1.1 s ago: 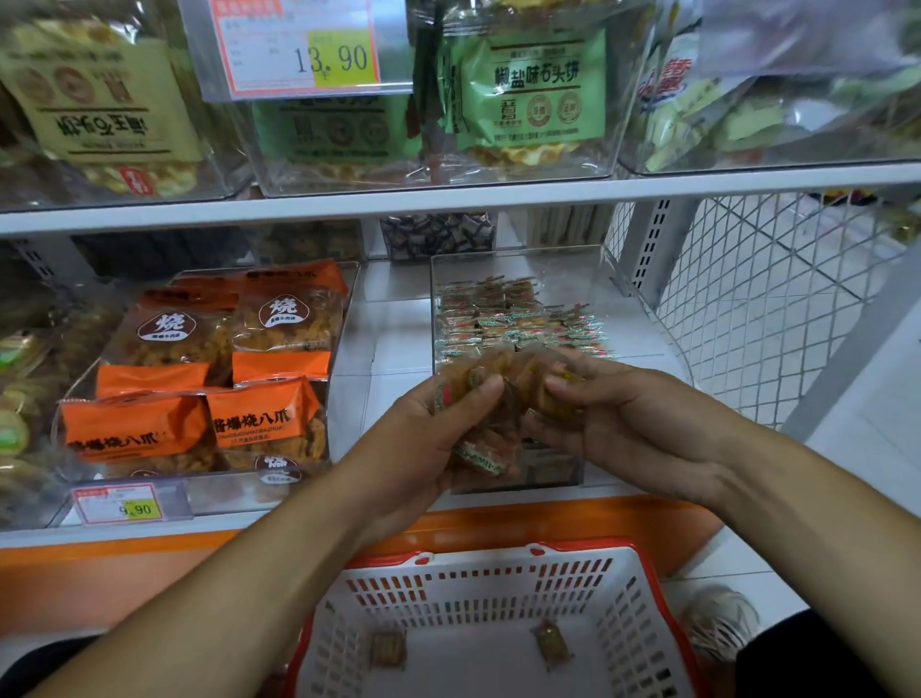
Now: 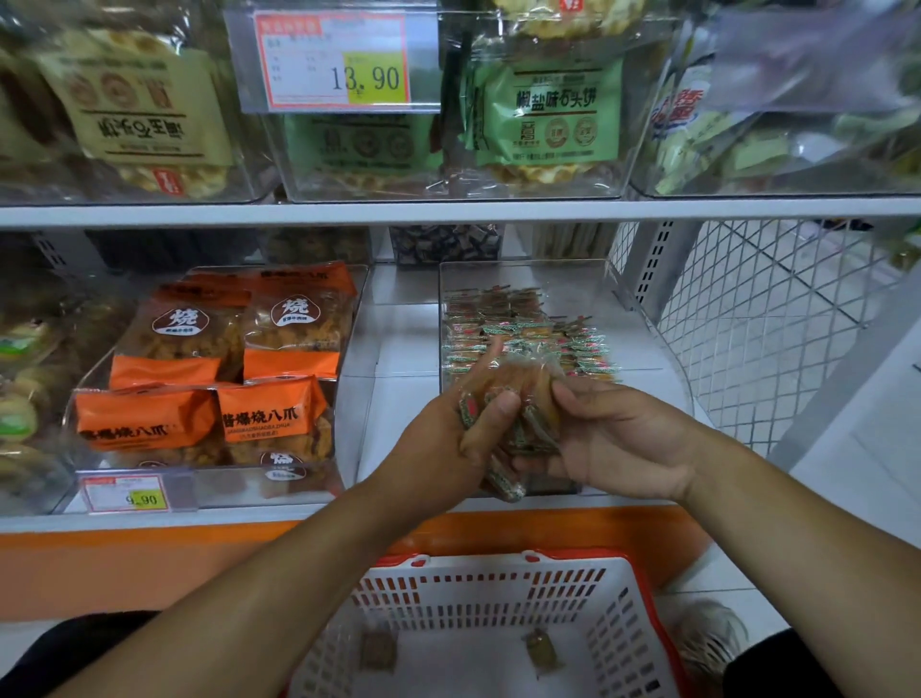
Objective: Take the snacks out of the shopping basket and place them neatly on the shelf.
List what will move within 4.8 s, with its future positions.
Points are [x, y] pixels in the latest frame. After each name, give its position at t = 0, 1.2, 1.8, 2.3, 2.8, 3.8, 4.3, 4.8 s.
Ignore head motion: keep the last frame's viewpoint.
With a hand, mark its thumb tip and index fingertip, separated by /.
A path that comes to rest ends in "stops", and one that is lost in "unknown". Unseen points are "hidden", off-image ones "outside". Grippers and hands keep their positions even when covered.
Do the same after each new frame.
small wrapped yellow-brown snack: [377, 651] [377, 651] [377, 651] [377, 651] [377, 651] hidden hidden [424, 646]
small wrapped yellow-brown snack: [541, 651] [541, 651] [541, 651] [541, 651] [541, 651] [536, 646] [534, 644] [443, 639]
bunch of small wrapped snacks: [504, 410] [524, 390] [504, 391] [502, 383] [533, 377] [510, 376] stops
small wrapped yellow-brown snack: hidden hidden [549, 340] [566, 370] [584, 335] [569, 344] stops
small wrapped brown snack: [541, 403] [548, 303] hidden hidden hidden hidden hidden hidden
left hand: [516, 391]/[527, 354] [522, 345]/[539, 361] [479, 334]/[536, 365] [500, 381]/[488, 340] [528, 393]/[534, 358] [394, 688]/[403, 656] [382, 655]/[390, 613] [439, 673]/[439, 661]
right hand: [546, 394]/[492, 376] [558, 320]/[545, 295] [540, 356]/[543, 336] [572, 383]/[568, 352] [575, 354]/[585, 326] [497, 627]/[472, 620] [533, 656]/[551, 646] [450, 652]/[438, 636]

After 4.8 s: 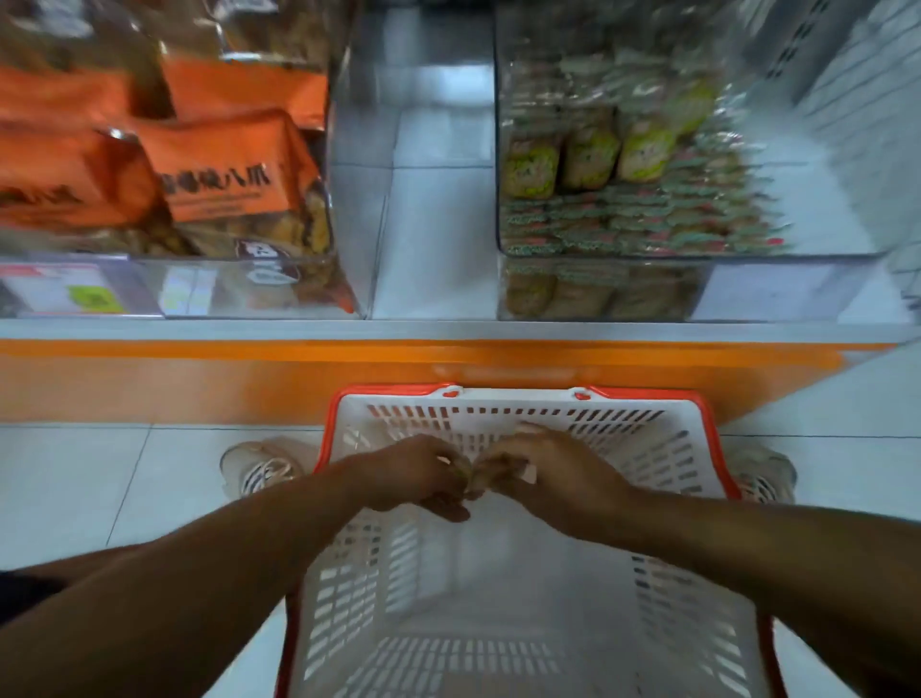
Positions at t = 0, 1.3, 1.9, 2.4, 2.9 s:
small wrapped yellow-brown snack: [458, 472] [691, 137] [673, 135] [662, 133] [662, 133]
small wrapped yellow-brown snack: [484, 474] [845, 133] [717, 106] [760, 39] [724, 88]
left hand: [473, 496]/[472, 484] [715, 156]/[708, 90] [708, 183]/[707, 115] [678, 209]/[663, 118] [648, 198]/[644, 121]
right hand: [487, 481]/[474, 465] [753, 201]/[705, 113] [714, 129]/[702, 56] [751, 63]/[780, 26] [707, 135]/[721, 111]

